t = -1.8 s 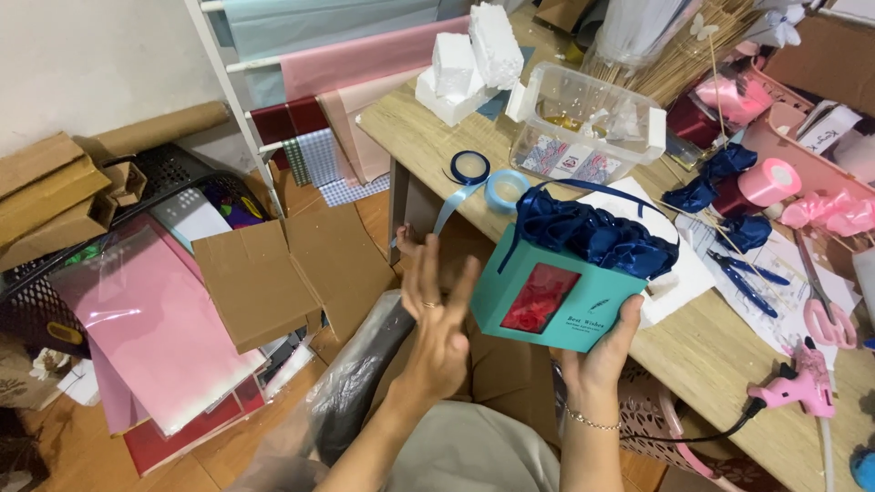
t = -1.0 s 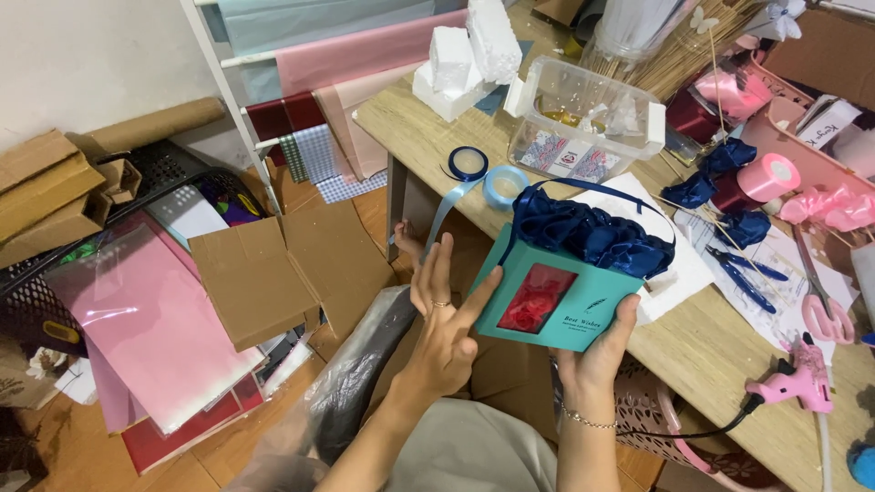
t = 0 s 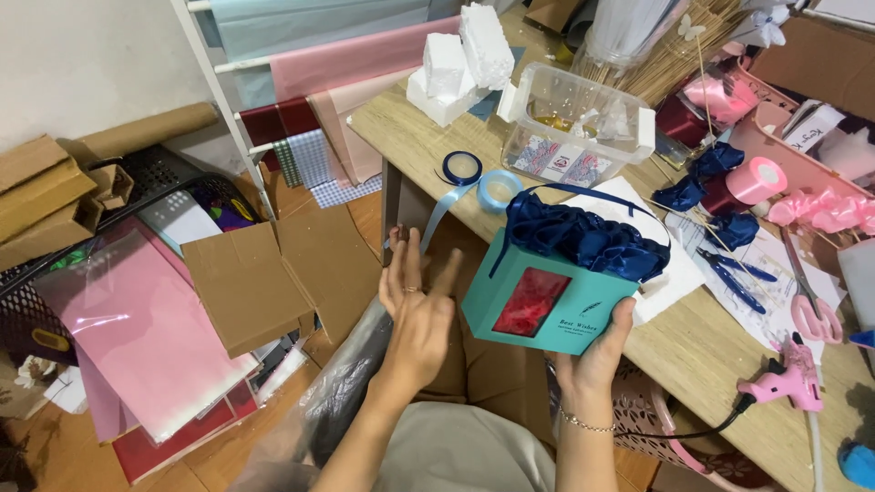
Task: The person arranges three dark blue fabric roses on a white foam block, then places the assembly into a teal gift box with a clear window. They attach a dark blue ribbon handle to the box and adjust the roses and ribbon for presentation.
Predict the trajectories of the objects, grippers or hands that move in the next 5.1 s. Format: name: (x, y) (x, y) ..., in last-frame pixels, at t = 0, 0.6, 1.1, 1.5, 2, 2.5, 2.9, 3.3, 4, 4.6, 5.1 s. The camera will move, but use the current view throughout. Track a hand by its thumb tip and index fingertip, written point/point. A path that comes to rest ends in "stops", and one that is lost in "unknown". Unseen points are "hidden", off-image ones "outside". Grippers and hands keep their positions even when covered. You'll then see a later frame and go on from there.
teal gift box with blue roses and ribbon handle: (561, 279) (564, 279) (559, 282) (549, 281) (417, 248) (408, 249) (420, 256) (460, 293) (462, 307) (448, 300) (448, 297)
left hand: (448, 301)/(459, 254) (455, 332)/(483, 269) (461, 338)/(487, 276) (448, 314)/(473, 262) (353, 263)/(385, 267) (345, 271)/(376, 264) (355, 278)/(389, 265) (380, 283)/(417, 282) (376, 296)/(412, 288) (367, 292)/(408, 278) (362, 291)/(402, 286)
right hand: (640, 293)/(598, 273) (643, 293)/(597, 274) (639, 299)/(596, 273) (623, 294)/(589, 267) (482, 269)/(544, 196) (626, 125)/(817, 72) (586, 287)/(618, 243) (543, 318)/(539, 286) (553, 342)/(541, 309) (540, 351)/(520, 298) (566, 336)/(535, 315)

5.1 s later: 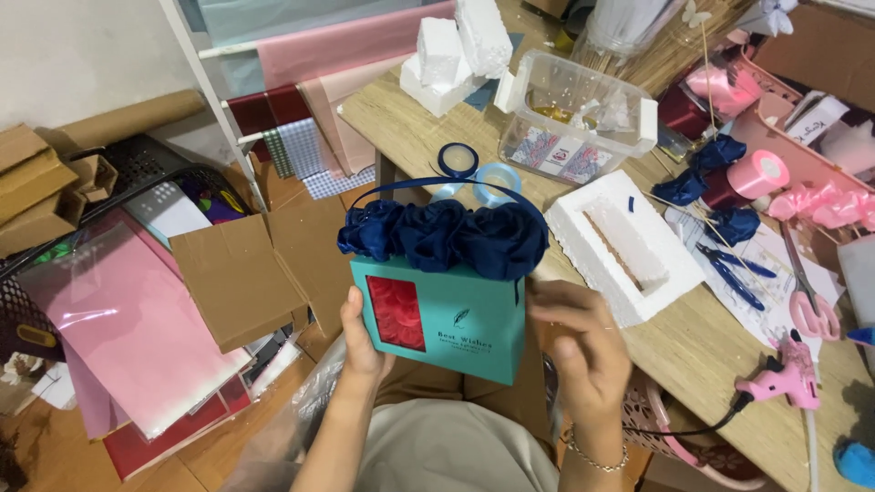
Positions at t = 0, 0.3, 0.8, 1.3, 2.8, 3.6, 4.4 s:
teal gift box with blue roses and ribbon handle: (443, 295) (431, 264) (429, 274) (445, 284) (517, 282) (540, 269) (551, 274)
left hand: (353, 289)/(395, 284) (353, 275)/(397, 268) (347, 275)/(388, 266) (358, 294)/(400, 280) (451, 348)/(422, 257) (461, 359)/(471, 270) (459, 358)/(478, 277)
right hand: (566, 340)/(533, 316) (617, 303)/(588, 320) (545, 311)/(536, 287) (536, 317)/(526, 275) (588, 284)/(544, 253) (607, 287)/(576, 253) (617, 295)/(584, 262)

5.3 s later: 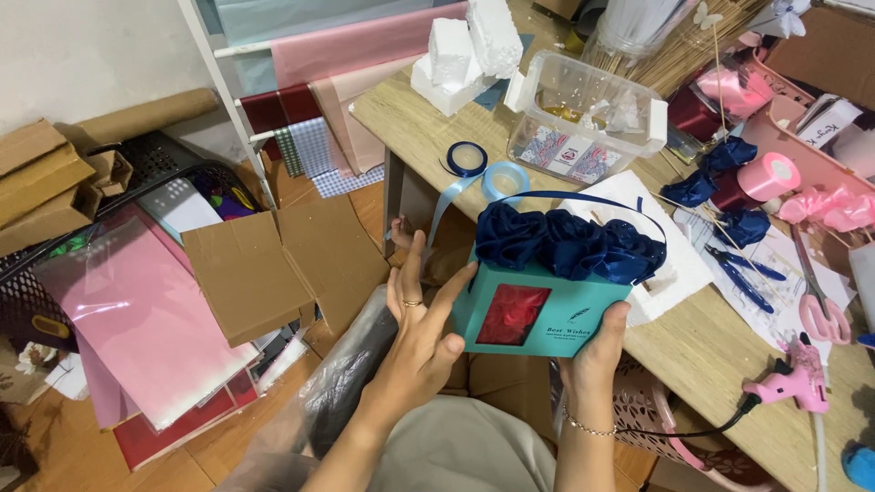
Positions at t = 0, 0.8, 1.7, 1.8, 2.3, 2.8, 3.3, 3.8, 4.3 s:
teal gift box with blue roses and ribbon handle: (554, 284) (501, 287) (476, 315) stops
left hand: (456, 337)/(475, 264) (417, 295)/(424, 254) (405, 301)/(427, 271) (405, 299)/(425, 269) (408, 299)/(429, 268) (428, 301)/(444, 272) (439, 303)/(442, 279) stops
right hand: (622, 311)/(598, 271) (571, 308)/(567, 253) (539, 310)/(542, 298) (542, 308)/(550, 302) (559, 304)/(564, 304) (512, 242)/(518, 274) (475, 226)/(469, 246) (470, 266)/(466, 258) (469, 263)/(467, 263)

